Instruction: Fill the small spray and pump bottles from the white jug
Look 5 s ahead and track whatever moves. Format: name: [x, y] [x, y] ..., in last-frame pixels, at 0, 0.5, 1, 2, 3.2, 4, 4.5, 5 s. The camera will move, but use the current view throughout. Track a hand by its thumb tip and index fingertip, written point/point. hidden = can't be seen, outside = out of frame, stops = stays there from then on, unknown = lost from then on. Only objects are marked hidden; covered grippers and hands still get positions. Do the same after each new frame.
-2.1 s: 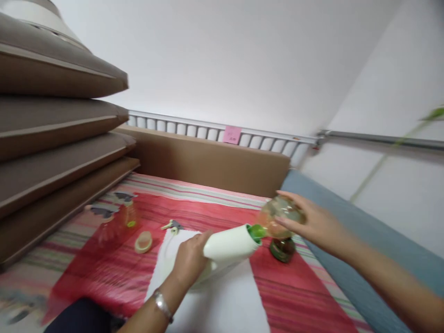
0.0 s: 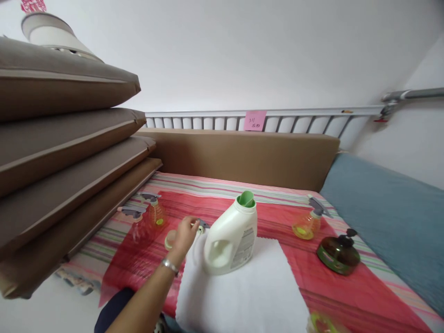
translucent yellow spray bottle: hidden hidden [241, 320] [241, 326] [236, 331] [236, 332] [241, 331] outside
gray trigger spray head with tube: [202, 226] [202, 220] [147, 206] [195, 269] [207, 265] [214, 270] [211, 270] [222, 271]
left hand: [200, 223]/[200, 223] [205, 219]/[202, 218] [152, 214]/[149, 211] [203, 290]/[199, 260] [204, 275]/[194, 265] [212, 275]/[203, 265] [208, 276]/[203, 265] [220, 289]/[218, 270]

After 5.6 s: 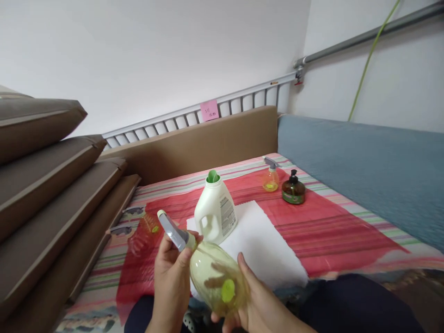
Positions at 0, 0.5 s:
left hand: [189, 243]/[183, 233] [190, 251]/[190, 241]

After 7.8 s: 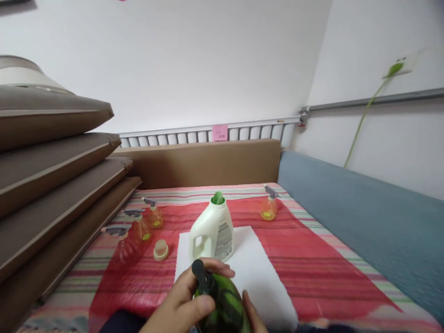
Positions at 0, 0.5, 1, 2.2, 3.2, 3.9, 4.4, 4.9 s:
white detergent jug: [213, 231] [213, 231] [213, 231] [213, 231] [213, 231] [213, 231] [213, 232] [222, 230]
dark green pump bottle: [223, 305] [227, 295] [227, 298] [231, 301] [235, 306] [262, 261] [260, 206] [276, 194]
black pump head with tube: [202, 277] [204, 254] [206, 256] [193, 243] [171, 229] [180, 243] [190, 238] [200, 233]
left hand: [215, 290]/[223, 270] [214, 263]/[214, 244] [218, 270]/[211, 249] [206, 252]/[198, 238] [176, 230]/[176, 225] [193, 242]/[186, 233] [200, 237]/[195, 235] [208, 233]/[204, 228]

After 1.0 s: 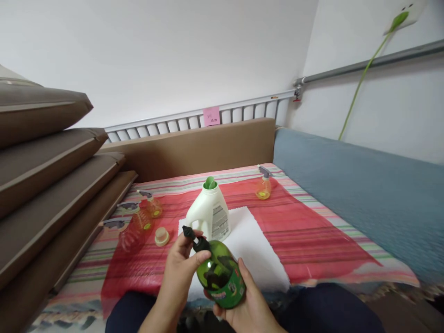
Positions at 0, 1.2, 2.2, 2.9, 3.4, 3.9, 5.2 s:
white detergent jug: [210, 213] [210, 213] [210, 213] [210, 213] [205, 217] [214, 214] [220, 212]
dark green pump bottle: [221, 275] [224, 277] [228, 280] [253, 239] [249, 187] [265, 174] [263, 169]
black pump head with tube: [196, 240] [182, 230] [157, 220] [175, 231] [186, 225] [195, 220] [202, 216]
left hand: [207, 252]/[202, 234] [194, 237]/[187, 225] [161, 220]/[163, 215] [188, 228]/[181, 221] [195, 223]/[190, 222] [202, 219]/[198, 215] [205, 217]/[204, 212]
right hand: [233, 257]/[215, 264] [232, 260]/[220, 268] [234, 260]/[219, 278] [261, 226]/[247, 230] [258, 177]/[246, 183] [273, 159]/[262, 166] [265, 153]/[263, 161]

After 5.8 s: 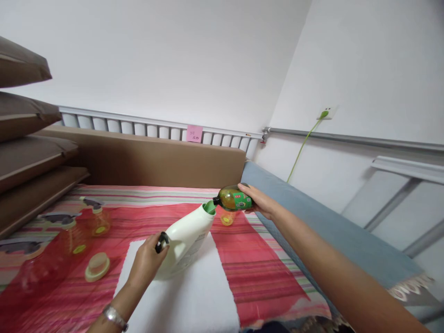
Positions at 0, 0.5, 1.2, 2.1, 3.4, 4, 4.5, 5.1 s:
white detergent jug: [184, 240] [184, 242] [183, 242] [179, 244] [168, 248] stops
dark green pump bottle: [234, 198] [234, 197] [233, 194] [221, 191] [199, 189] [200, 187] [202, 186] [207, 191]
black pump head with tube: [162, 242] [162, 243] [162, 243] [158, 248] [147, 254] [144, 254] stops
left hand: [165, 244]/[166, 236] [166, 244]/[166, 236] [165, 245]/[166, 238] [162, 249]/[163, 240] [153, 254]/[153, 246] stops
right hand: [237, 184]/[234, 189] [234, 183]/[232, 184] [232, 181]/[233, 177] [214, 189]/[217, 171] [192, 189]/[196, 165] [194, 187]/[198, 164] [199, 187]/[204, 164] [204, 185]/[210, 167]

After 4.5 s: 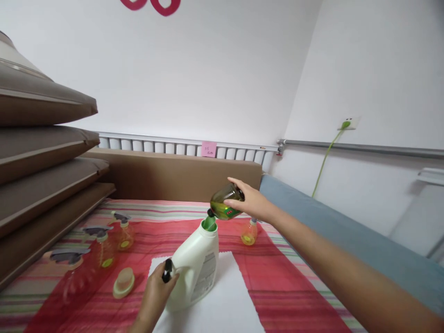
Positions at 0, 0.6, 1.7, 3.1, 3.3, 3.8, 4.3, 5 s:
white detergent jug: [194, 266] [196, 265] [199, 258] stops
dark green pump bottle: [227, 202] [231, 207] outside outside outside outside outside outside
black pump head with tube: [168, 271] [169, 270] [106, 256] [157, 293] [151, 291] [143, 289] [140, 294] [145, 295]
left hand: [178, 271]/[174, 263] [179, 271]/[176, 263] [127, 240]/[125, 231] [179, 299]/[179, 290] [172, 295]/[174, 284] [152, 288]/[162, 277] [156, 294]/[159, 283] [167, 293]/[167, 283]
right hand: [225, 203]/[227, 180] [228, 201]/[232, 183] [208, 309]/[193, 322] [222, 319]/outside outside outside/[186, 322] outside/[200, 303] outside/[195, 314]

